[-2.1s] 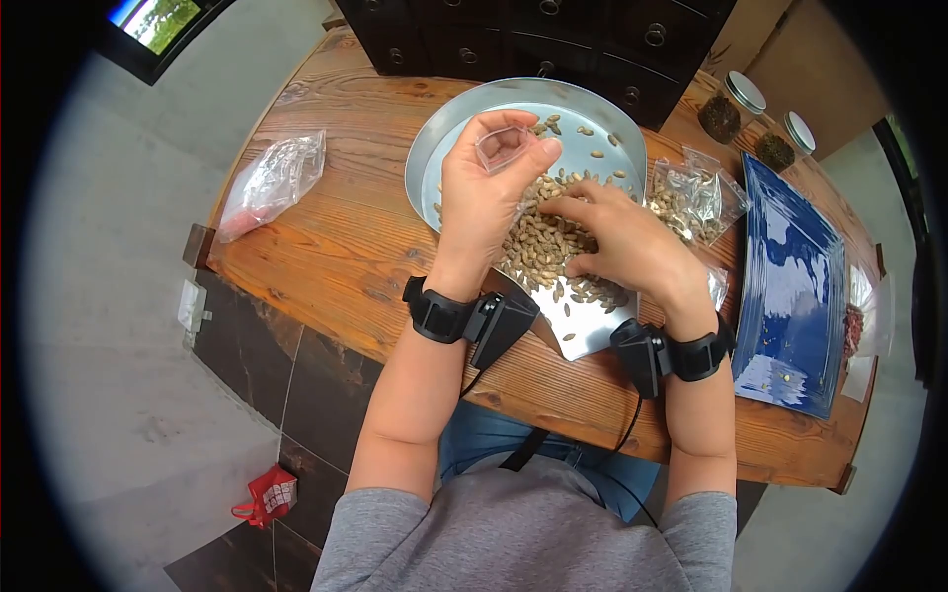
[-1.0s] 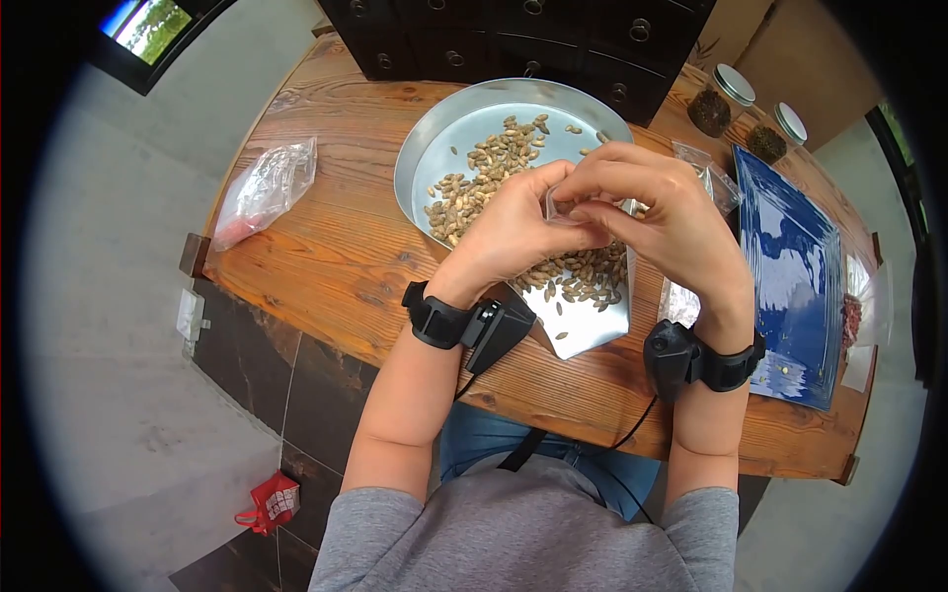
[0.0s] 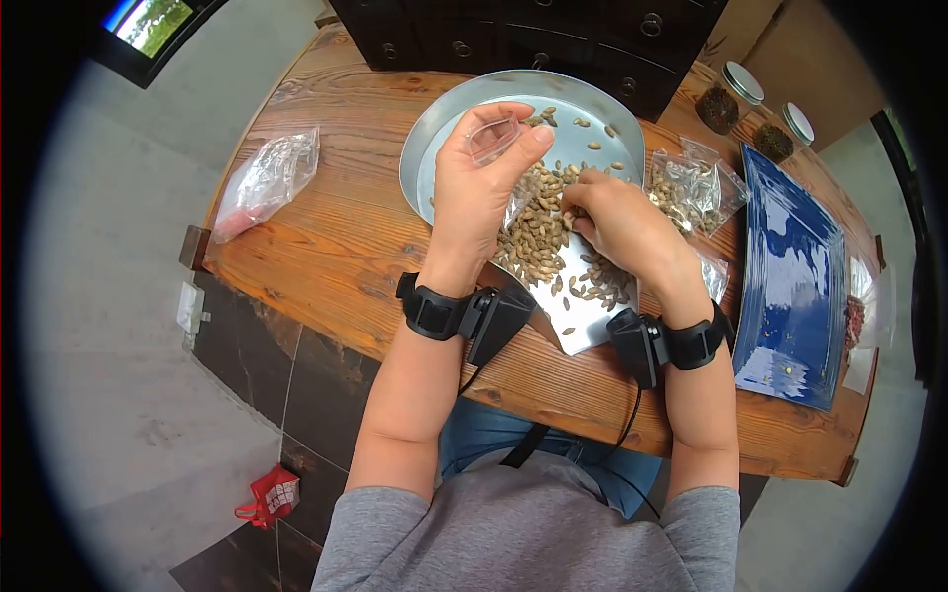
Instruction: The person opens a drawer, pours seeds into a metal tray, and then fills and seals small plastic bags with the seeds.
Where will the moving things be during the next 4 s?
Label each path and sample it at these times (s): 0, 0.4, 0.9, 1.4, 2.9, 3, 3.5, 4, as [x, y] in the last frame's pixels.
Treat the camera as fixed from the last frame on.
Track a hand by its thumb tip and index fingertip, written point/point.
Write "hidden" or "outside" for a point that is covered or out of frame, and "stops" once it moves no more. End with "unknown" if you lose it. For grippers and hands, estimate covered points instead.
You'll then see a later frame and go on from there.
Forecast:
small clear zip bag: [504, 160] [519, 161] [562, 192] [568, 203] [558, 197] [565, 202] [549, 195] [506, 161]
left hand: [551, 134]/[531, 113] [572, 157]/[550, 129] [600, 212]/[594, 181] [612, 231]/[613, 201] [605, 213]/[600, 185] [611, 226]/[608, 195] [599, 201]/[590, 164] [556, 142]/[533, 116]
right hand: [583, 219]/[568, 204] [585, 195]/[575, 180] [603, 162]/[596, 144] [591, 192]/[582, 175] [615, 157]/[611, 143] [597, 178]/[589, 164] [613, 152]/[603, 126] [568, 231]/[557, 219]

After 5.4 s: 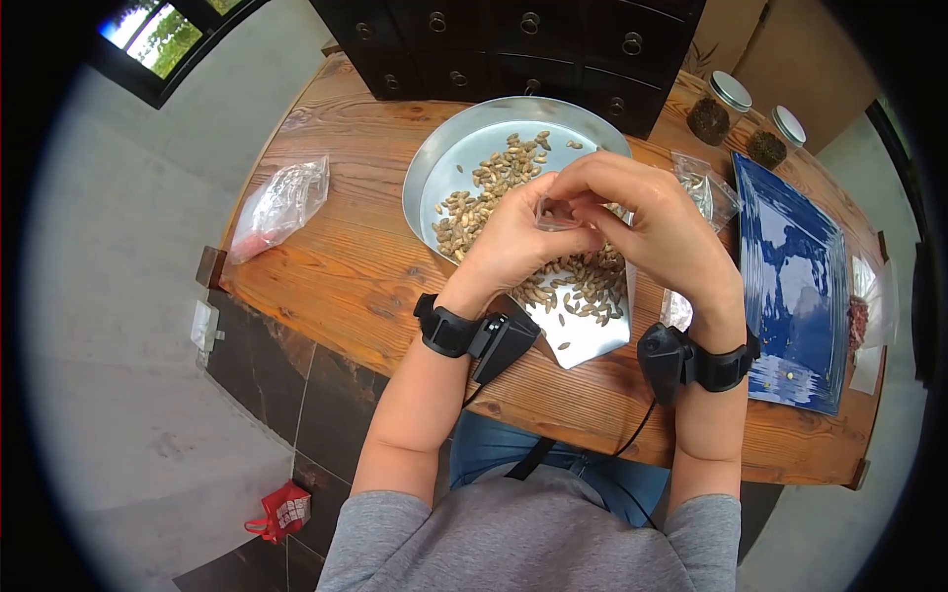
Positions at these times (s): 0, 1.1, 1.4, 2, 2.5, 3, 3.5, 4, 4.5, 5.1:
small clear zip bag: [555, 216] [549, 219] [520, 214] [510, 193] [551, 214] [542, 197] [571, 206] [555, 227] [558, 210] [544, 222]
left hand: [594, 239]/[596, 200] [520, 148]/[580, 146] [509, 142]/[536, 136] [545, 162]/[535, 150] [600, 228]/[589, 190] [598, 223]/[574, 171] [555, 175]/[562, 157] [581, 197]/[601, 193] [561, 173]/[570, 170] [566, 188]/[570, 184]
right hand: [583, 211]/[564, 194] [584, 177]/[574, 152] [591, 181]/[585, 158] [585, 215]/[583, 209] [577, 204]/[564, 190] [542, 224]/[555, 207] [614, 178]/[607, 171] [595, 193]/[580, 187] [610, 191]/[606, 179] [606, 199]/[618, 199]

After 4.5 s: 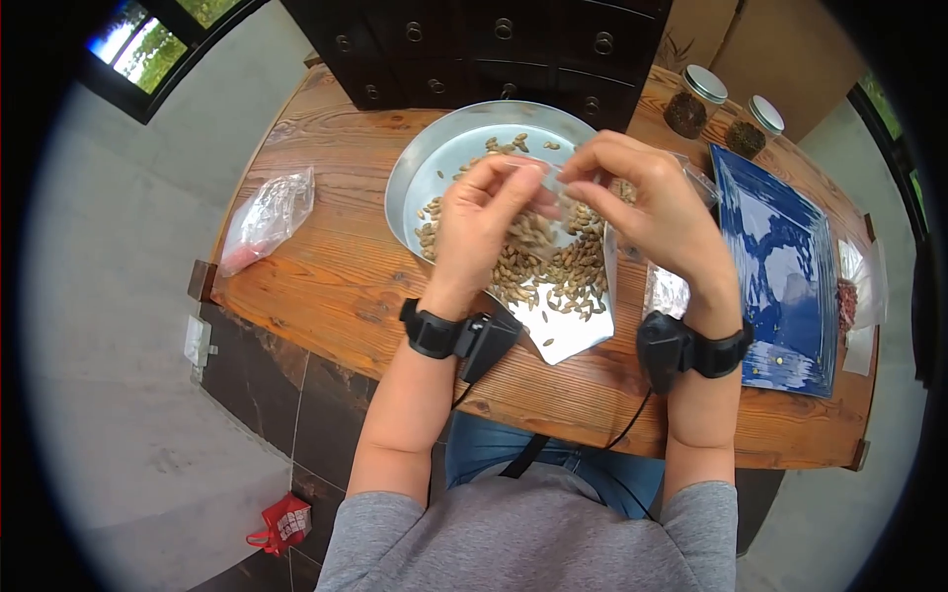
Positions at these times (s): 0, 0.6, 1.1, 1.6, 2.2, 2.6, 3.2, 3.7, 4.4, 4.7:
small clear zip bag: [536, 210] [527, 221] [525, 228] [540, 206] [648, 164] [675, 182] stops
left hand: [533, 172]/[543, 170] [537, 186]/[541, 182] [537, 182]/[543, 187] [511, 170]/[522, 168] [456, 151]/[470, 143] unknown
right hand: [581, 187]/[576, 176] [575, 195]/[588, 194] [571, 191]/[583, 191] [581, 187]/[589, 181] [681, 155]/[683, 158] [716, 164]/[718, 166] [670, 224]/[654, 210] [702, 269]/[695, 247] [673, 306]/[680, 271] [661, 284]/[664, 259]

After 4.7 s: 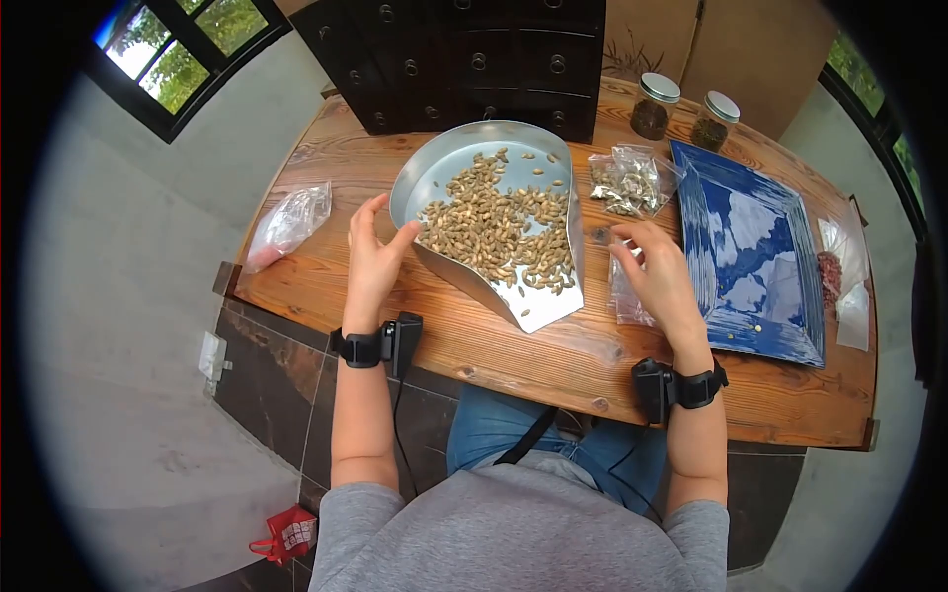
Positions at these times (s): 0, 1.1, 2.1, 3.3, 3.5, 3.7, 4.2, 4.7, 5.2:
small clear zip bag: [627, 284] [627, 284] [627, 284] [627, 284] [627, 284] [627, 284] [629, 269] [650, 272] [543, 229]
left hand: [413, 221]/[388, 201] [456, 187]/[452, 166] [429, 197]/[433, 181] [396, 168]/[402, 155] [400, 164]/[405, 152] [410, 151]/[414, 142] [425, 161]/[433, 152] [466, 171]/[477, 161] [541, 221]/[554, 188]
right hand: [618, 252]/[618, 231] [539, 176]/[527, 167] [541, 172]/[519, 169] [555, 314]/[531, 311] [544, 291]/[527, 279] [598, 256]/[593, 239] [632, 302]/[637, 291] [652, 259]/[655, 261] [551, 207]/[544, 212]

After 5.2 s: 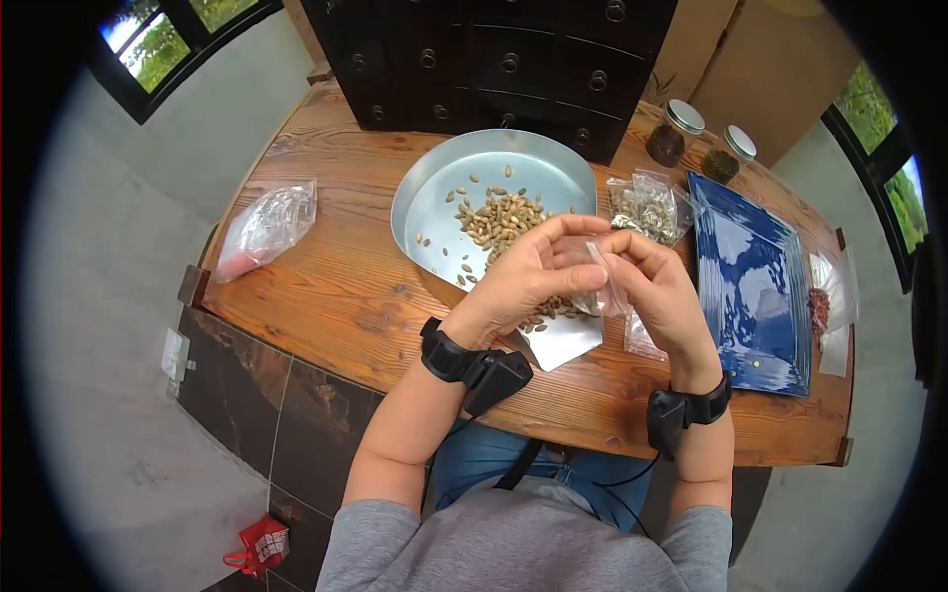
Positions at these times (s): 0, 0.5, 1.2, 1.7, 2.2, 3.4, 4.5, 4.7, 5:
small clear zip bag: [592, 277] [597, 255] [604, 257] [605, 257] [607, 258] [601, 260] [558, 250] [535, 234] [490, 212]
left hand: [600, 273]/[603, 228] [579, 234]/[574, 233] [595, 249]/[591, 244] [592, 249]/[600, 259] [588, 263]/[582, 274] [603, 293]/[602, 226] [596, 279]/[595, 218] [579, 246]/[564, 190] [533, 201]/[502, 162]
right hand: [608, 256]/[595, 258] [618, 241]/[611, 243] [609, 259]/[606, 255] [601, 264]/[612, 263] [622, 248]/[629, 245] [611, 245]/[604, 240] [578, 267]/[585, 256] [580, 231]/[586, 219] [554, 284]/[550, 249]

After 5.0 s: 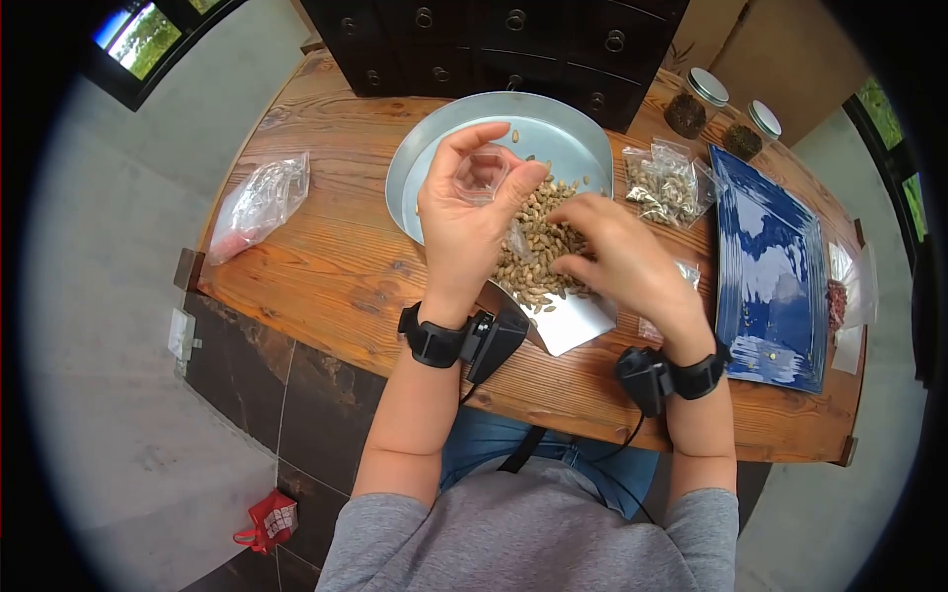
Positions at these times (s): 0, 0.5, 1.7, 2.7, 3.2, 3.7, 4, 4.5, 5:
small clear zip bag: [489, 188] [504, 192] [551, 209] [484, 177] [508, 184] [543, 203] [553, 218] [521, 200] [491, 189]
left hand: [543, 171]/[506, 126] [548, 178]/[527, 151] [590, 233]/[567, 165] [533, 163]/[483, 122] [556, 179]/[507, 123] [578, 219]/[552, 153] [600, 235]/[583, 163] [549, 188]/[526, 118] [543, 181]/[496, 107]
right hand: [565, 263]/[561, 224] [550, 225]/[542, 207] [572, 211]/[563, 194] [557, 235]/[544, 202] [550, 226]/[543, 218] [589, 172]/[586, 159] [581, 208]/[565, 193] [581, 163]/[571, 136] [536, 226]/[527, 216]

